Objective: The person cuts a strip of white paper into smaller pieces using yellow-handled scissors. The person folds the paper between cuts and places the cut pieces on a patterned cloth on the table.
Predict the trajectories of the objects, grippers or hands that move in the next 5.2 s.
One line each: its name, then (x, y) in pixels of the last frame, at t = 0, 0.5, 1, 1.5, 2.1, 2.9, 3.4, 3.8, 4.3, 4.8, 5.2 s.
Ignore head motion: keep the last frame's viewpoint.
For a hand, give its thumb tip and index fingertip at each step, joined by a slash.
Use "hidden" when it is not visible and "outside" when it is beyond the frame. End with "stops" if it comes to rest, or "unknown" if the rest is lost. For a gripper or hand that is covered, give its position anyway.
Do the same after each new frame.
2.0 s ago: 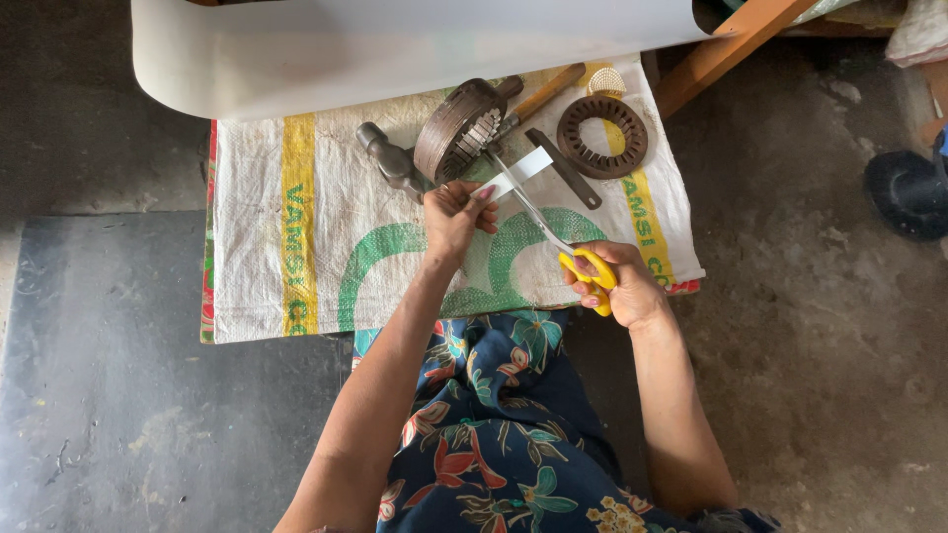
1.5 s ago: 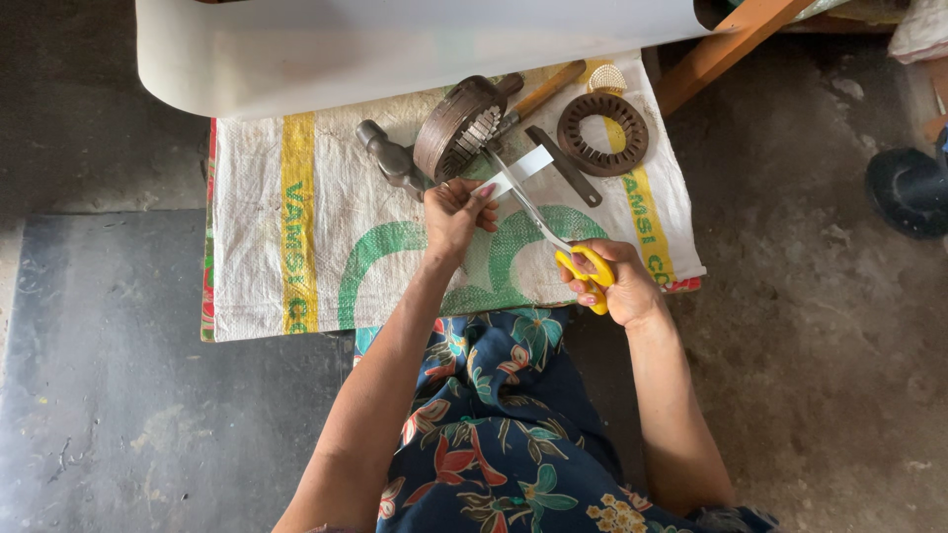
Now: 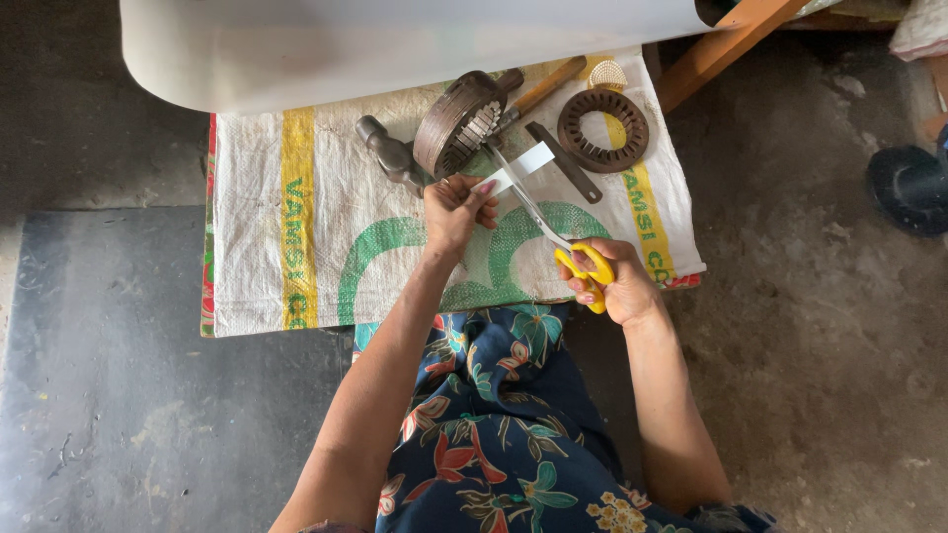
yellow-handled scissors: (551, 234) (551, 234) (550, 234) (549, 235) (577, 203) (569, 196) stops
white paper strip: (512, 170) (512, 170) (513, 172) (510, 171) (496, 170) (495, 175) stops
left hand: (489, 183)/(490, 185) (489, 182)/(490, 184) (489, 183)/(491, 185) (490, 184)/(490, 187) (479, 183)/(483, 175) (480, 199)/(473, 167) (480, 183)/(476, 181) (483, 185)/(478, 191) (484, 186)/(477, 189) (483, 189)/(484, 188) (483, 190)/(483, 185)
right hand: (579, 253)/(567, 258) (579, 252)/(568, 259) (578, 252)/(566, 258) (574, 260)/(564, 257) (575, 237)/(592, 205) (518, 162)/(518, 153) (522, 169)/(522, 168) (511, 176)/(507, 174) (498, 185)/(500, 186) stops

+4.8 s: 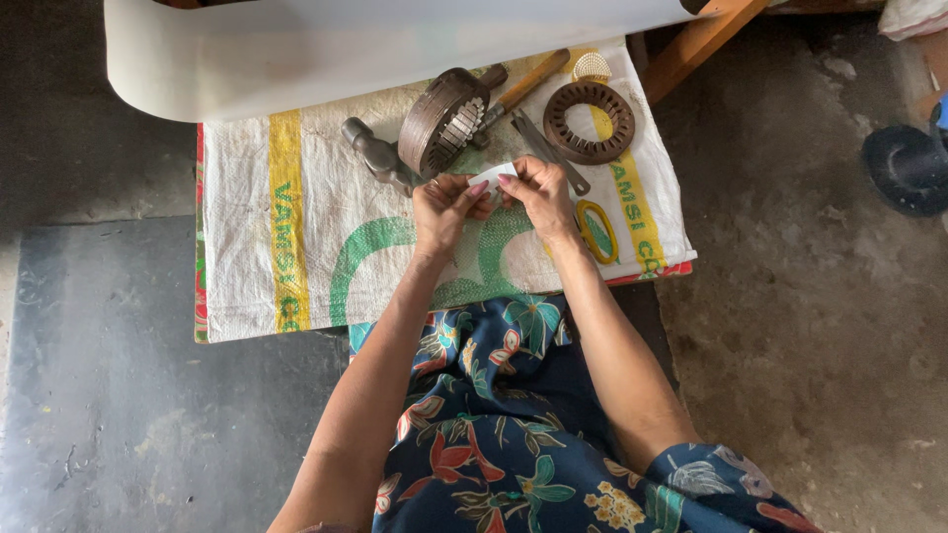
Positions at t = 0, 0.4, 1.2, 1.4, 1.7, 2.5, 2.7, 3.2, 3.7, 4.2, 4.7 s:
right hand: (501, 176)/(500, 179) (500, 177)/(499, 177) (500, 178)/(497, 181) (500, 180)/(497, 179) (498, 179)/(497, 185) (495, 181)/(494, 184) (495, 181)/(497, 185) (496, 181)/(497, 185) (496, 181)/(495, 189) (509, 168)/(505, 178) (549, 231)/(573, 205)

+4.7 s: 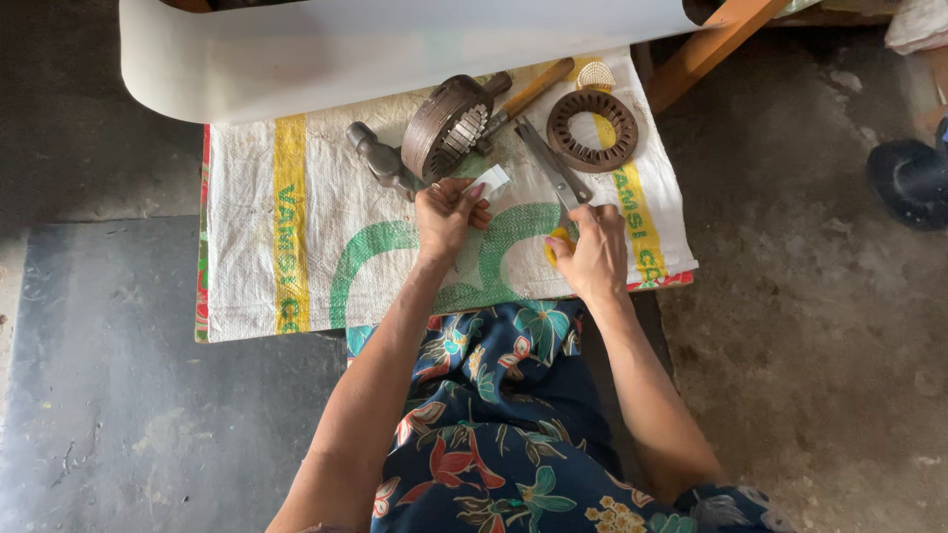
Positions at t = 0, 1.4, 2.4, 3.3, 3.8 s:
yellow-handled scissors: (569, 198) (556, 248) (542, 239) stops
right hand: (550, 240)/(574, 214) (582, 277)/(570, 266) (562, 262)/(560, 262) stops

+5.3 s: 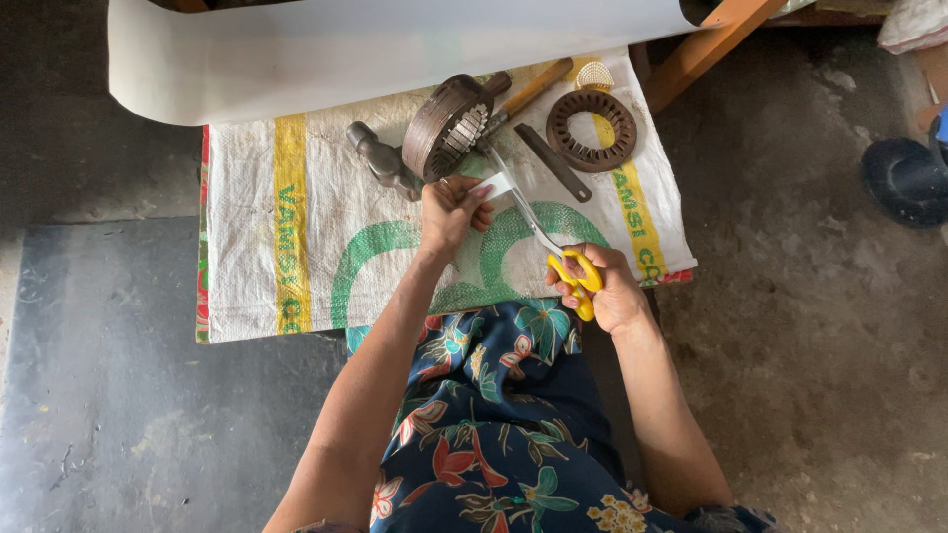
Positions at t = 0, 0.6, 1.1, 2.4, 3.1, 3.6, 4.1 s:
right hand: (570, 258)/(560, 259) (567, 261)/(558, 262) (572, 259)/(560, 259) (570, 258)/(558, 261) (572, 259)/(560, 263) (569, 268)/(562, 263) (565, 280)/(566, 256)

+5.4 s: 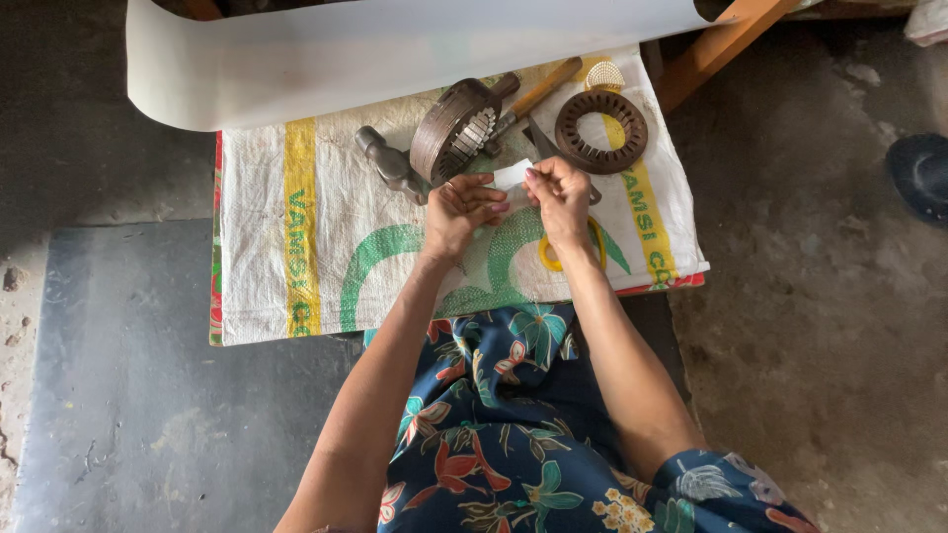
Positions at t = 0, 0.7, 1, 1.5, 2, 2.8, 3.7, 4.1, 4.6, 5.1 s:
white paper strip: (511, 176) (494, 188) (493, 188) (492, 189) (534, 161) stops
left hand: (498, 206)/(492, 179) (411, 198)/(413, 188) (435, 220)/(412, 198) (474, 243)/(478, 204) (465, 188)/(445, 161) (443, 165)/(417, 110) (483, 216)/(466, 197) (498, 181)/(499, 184) (497, 179)/(498, 185) (492, 179)/(490, 183)
right hand: (528, 172)/(528, 177) (534, 166)/(551, 148) (460, 229)/(456, 187) (498, 202)/(491, 191) (521, 181)/(522, 164) (512, 189)/(520, 168) (519, 177)/(516, 171) (512, 188)/(511, 187) (511, 190)/(511, 192) (507, 203)/(509, 173)

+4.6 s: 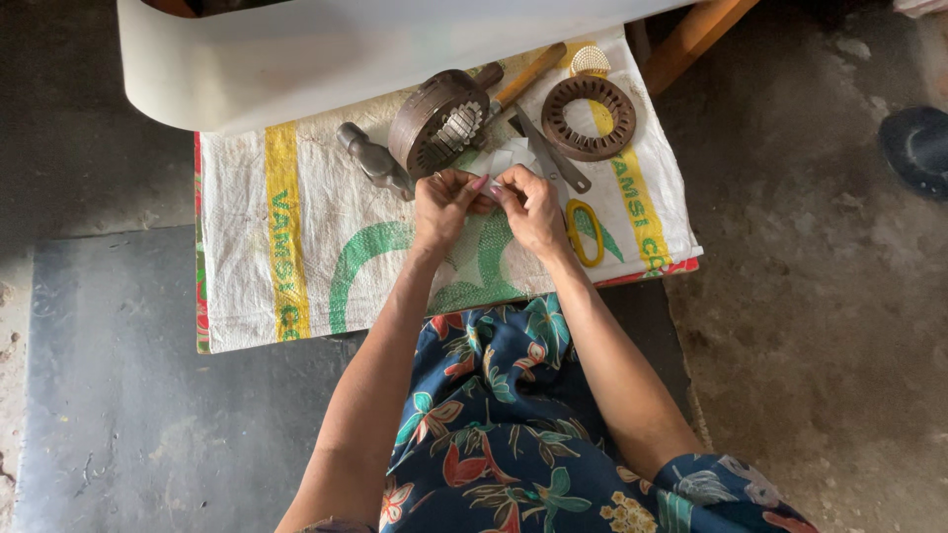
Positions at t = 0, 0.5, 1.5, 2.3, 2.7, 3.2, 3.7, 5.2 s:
small white paper piece: (487, 188) (492, 188) (481, 190) (466, 168) (462, 166) (458, 161) stops
left hand: (482, 178)/(484, 184) (478, 178)/(476, 183) (485, 188)/(483, 186) (472, 200)/(472, 197) (467, 198)/(467, 196) (467, 199)/(468, 196) (463, 199)/(464, 195) (462, 201)/(460, 198)
right hand: (497, 188)/(497, 190) (493, 202)/(493, 172) (488, 196)/(486, 192) (480, 165)/(474, 169) (471, 169)/(475, 170) (467, 166)/(470, 166) (459, 166)/(463, 159) (459, 164)/(467, 165)

